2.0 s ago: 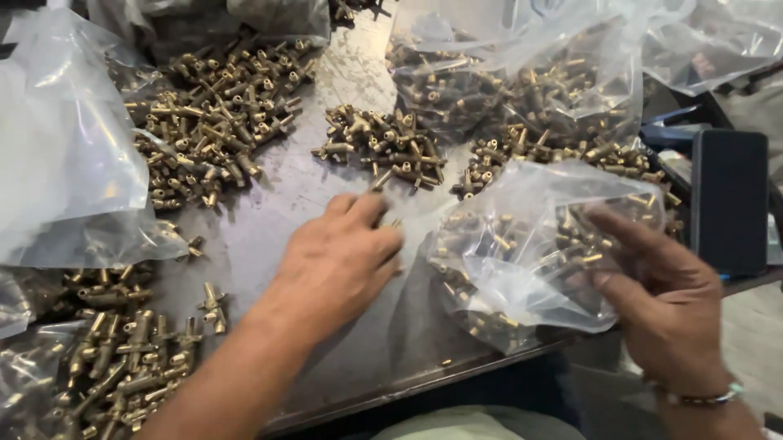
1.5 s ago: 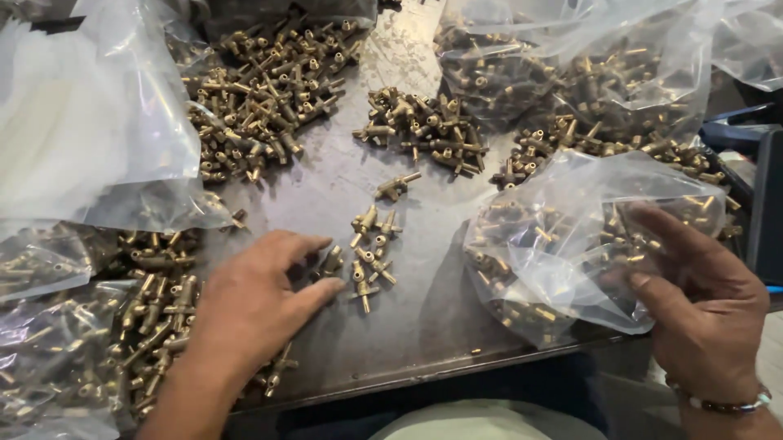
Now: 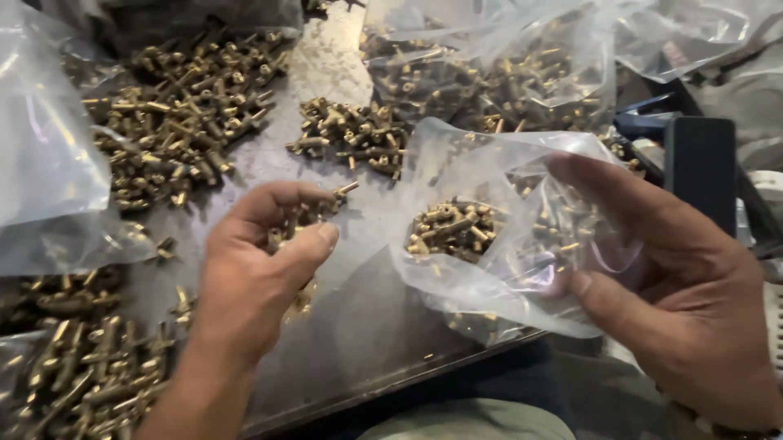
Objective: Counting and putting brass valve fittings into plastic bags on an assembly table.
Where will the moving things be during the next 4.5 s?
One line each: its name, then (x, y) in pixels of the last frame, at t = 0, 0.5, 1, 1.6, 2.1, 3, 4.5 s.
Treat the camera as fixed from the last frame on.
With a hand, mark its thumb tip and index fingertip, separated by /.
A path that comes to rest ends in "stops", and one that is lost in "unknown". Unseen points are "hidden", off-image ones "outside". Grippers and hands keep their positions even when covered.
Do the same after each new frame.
clear plastic bag of brass fittings: (508, 232) (498, 233) (498, 253) (501, 249) (498, 251) (503, 250) (497, 262)
handful of brass valve fittings: hidden hidden (331, 144) (325, 255) (321, 262) (343, 253) hidden
left hand: (333, 229)/(327, 200) (465, 204)/(470, 167) (362, 188)/(342, 141) (277, 260)/(286, 225) (359, 175)/(325, 118) (374, 278)/(349, 238) (355, 179)/(354, 142)
right hand: (577, 271)/(576, 157) (565, 265)/(581, 136) (551, 267)/(589, 196) (552, 265)/(591, 193) (551, 263)/(588, 193) (554, 267)/(591, 193) (561, 274)/(587, 210)

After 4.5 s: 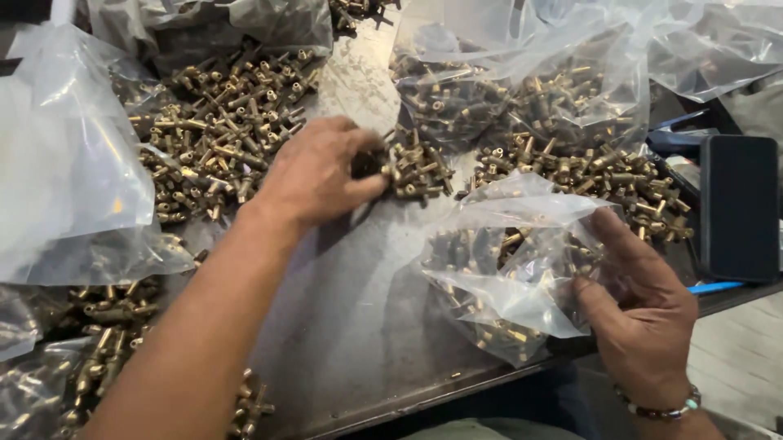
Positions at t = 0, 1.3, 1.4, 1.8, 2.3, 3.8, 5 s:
clear plastic bag of brass fittings: (514, 266) (507, 259) (507, 259) (508, 258) (527, 254) (523, 273) (514, 266)
handful of brass valve fittings: (373, 161) (323, 240) (319, 242) (346, 284) (316, 290) hidden hidden
handful of brass valve fittings: (422, 169) (422, 169) (422, 169) (422, 169) (422, 169) (440, 172) (332, 241)
left hand: (374, 184)/(374, 149) (332, 203)/(332, 171) (343, 249)/(341, 194) (371, 331)/(363, 298) (337, 281)/(332, 269) (454, 197)/(461, 158) (347, 277)/(316, 190)
right hand: (579, 280)/(606, 216) (569, 274)/(594, 212) (570, 272)/(595, 209) (572, 271)/(597, 208) (598, 279)/(608, 184) (633, 323)/(637, 268) (600, 309)/(602, 261)

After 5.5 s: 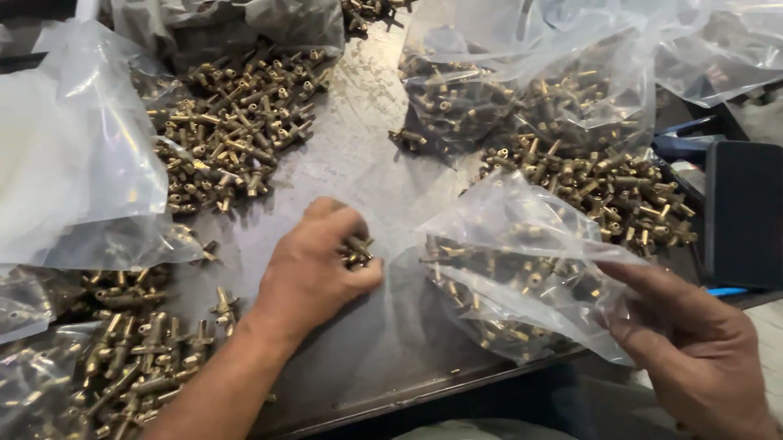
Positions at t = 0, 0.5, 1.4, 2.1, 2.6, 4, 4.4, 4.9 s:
clear plastic bag of brass fittings: (520, 271) (586, 265) (512, 237) (308, 78) (322, 48) stops
clear plastic bag: hidden hidden hidden hidden hidden outside outside (355, 192)
handful of brass valve fittings: (355, 252) (553, 230) hidden hidden hidden hidden hidden hidden
left hand: (375, 260)/(358, 236) (598, 270)/(569, 211) (416, 179)/(395, 195) outside outside outside outside (377, 311)/(361, 299)
right hand: (619, 325)/(618, 271) (607, 298)/(612, 183) (691, 172)/(703, 141) outside (422, 75)/(423, 27) (367, 266)/(357, 245) (362, 264)/(352, 245) (393, 268)/(383, 244)

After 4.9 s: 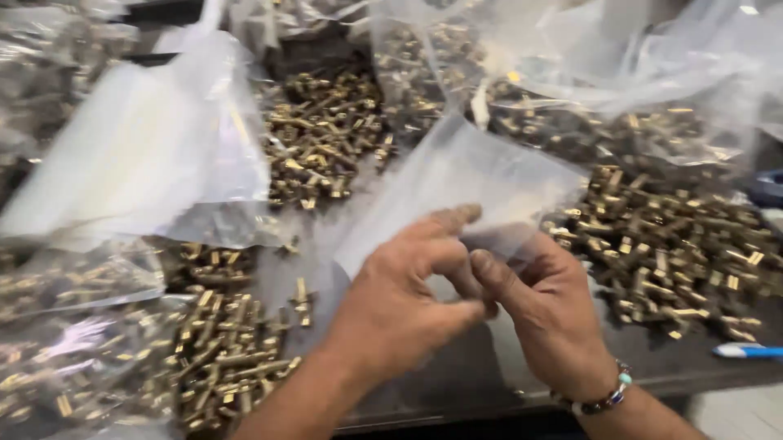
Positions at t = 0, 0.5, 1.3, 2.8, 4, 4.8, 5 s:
clear plastic bag: (459, 196) (592, 259) (503, 270) (584, 255) (741, 189) (477, 234) (484, 235)
handful of brass valve fittings: hidden hidden hidden (415, 316) (472, 325) (472, 282) (490, 289)
left hand: (475, 300)/(461, 288) (516, 247)/(505, 245) (462, 337)/(470, 282) (395, 328)/(392, 295) (484, 329)/(483, 307) (468, 280)/(455, 240) (473, 293)/(470, 249)
right hand: (483, 267)/(471, 245) (689, 284)/(699, 272) (541, 311)/(542, 279) (566, 286)/(579, 228) (637, 258)/(638, 239) (498, 323)/(475, 241) (514, 319)/(491, 237)

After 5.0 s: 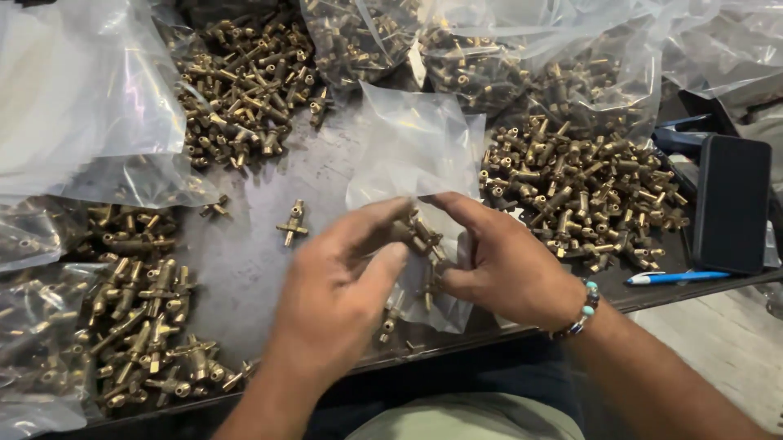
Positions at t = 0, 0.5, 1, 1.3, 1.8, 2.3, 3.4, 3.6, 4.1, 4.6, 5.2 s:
clear plastic bag: (416, 196) (418, 201) (432, 187) (458, 145) (502, 85) (546, 136) hidden hidden hidden hidden hidden
clear plastic bag: hidden hidden hidden hidden hidden hidden outside outside (26, 87) (157, 130) (368, 199)
handful of brass valve fittings: (422, 251) (426, 249) (439, 246) (423, 207) hidden hidden hidden hidden hidden hidden hidden
left hand: (398, 254)/(398, 209) (388, 340)/(382, 307) (386, 275)/(379, 222) (373, 179)/(395, 126) (337, 164)/(342, 129) (462, 244)/(362, 83) outside outside outside unknown
right hand: (445, 280)/(424, 198) (464, 265)/(435, 181) (472, 260)/(439, 169) (536, 180)/(515, 71) (598, 142)/(602, 18) (644, 161)/(648, 95) (287, 291)/(256, 260) (300, 268)/(268, 240) (297, 266)/(266, 240) (299, 260)/(272, 223) (419, 266)/(402, 181)

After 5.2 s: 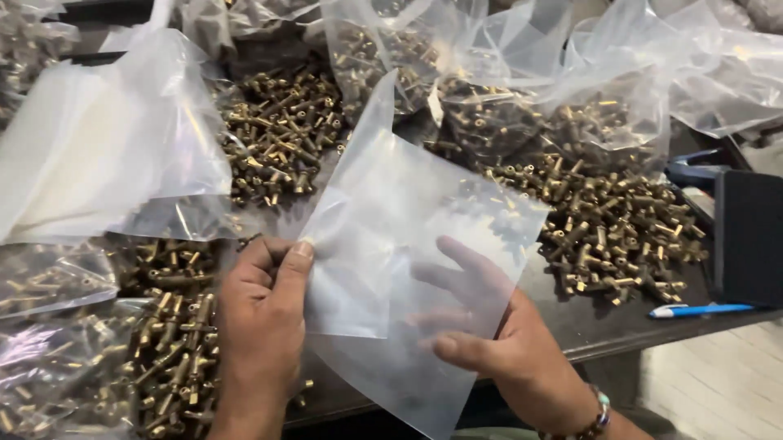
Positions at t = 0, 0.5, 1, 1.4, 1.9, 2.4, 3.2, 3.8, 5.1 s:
clear plastic bag: (410, 263) (448, 273) (715, 261) (595, 263) (599, 242) (596, 225) (582, 220) (580, 222) (498, 272)
brass valve fitting: (401, 258) (401, 258) (401, 258) (401, 258) (399, 272) (402, 282) (402, 282) hidden hidden
handful of brass valve fittings: hidden hidden hidden hidden hidden hidden (336, 329) (441, 261) (409, 258)
left hand: (303, 247)/(310, 261) (345, 260)/(352, 263) (709, 427)/(671, 313) (533, 306)/(543, 289) (381, 289)/(379, 269) (280, 346)/(283, 303) (325, 366)/(315, 323) (452, 296)/(453, 236) (380, 281)/(374, 232)
right hand: (465, 334)/(441, 244) (517, 316)/(493, 303) (652, 334)/(673, 327) (642, 309)/(654, 281) (587, 312)/(556, 283) (549, 304)/(543, 267) (525, 282)/(526, 225) (526, 279)/(534, 218) (433, 305)/(429, 232)

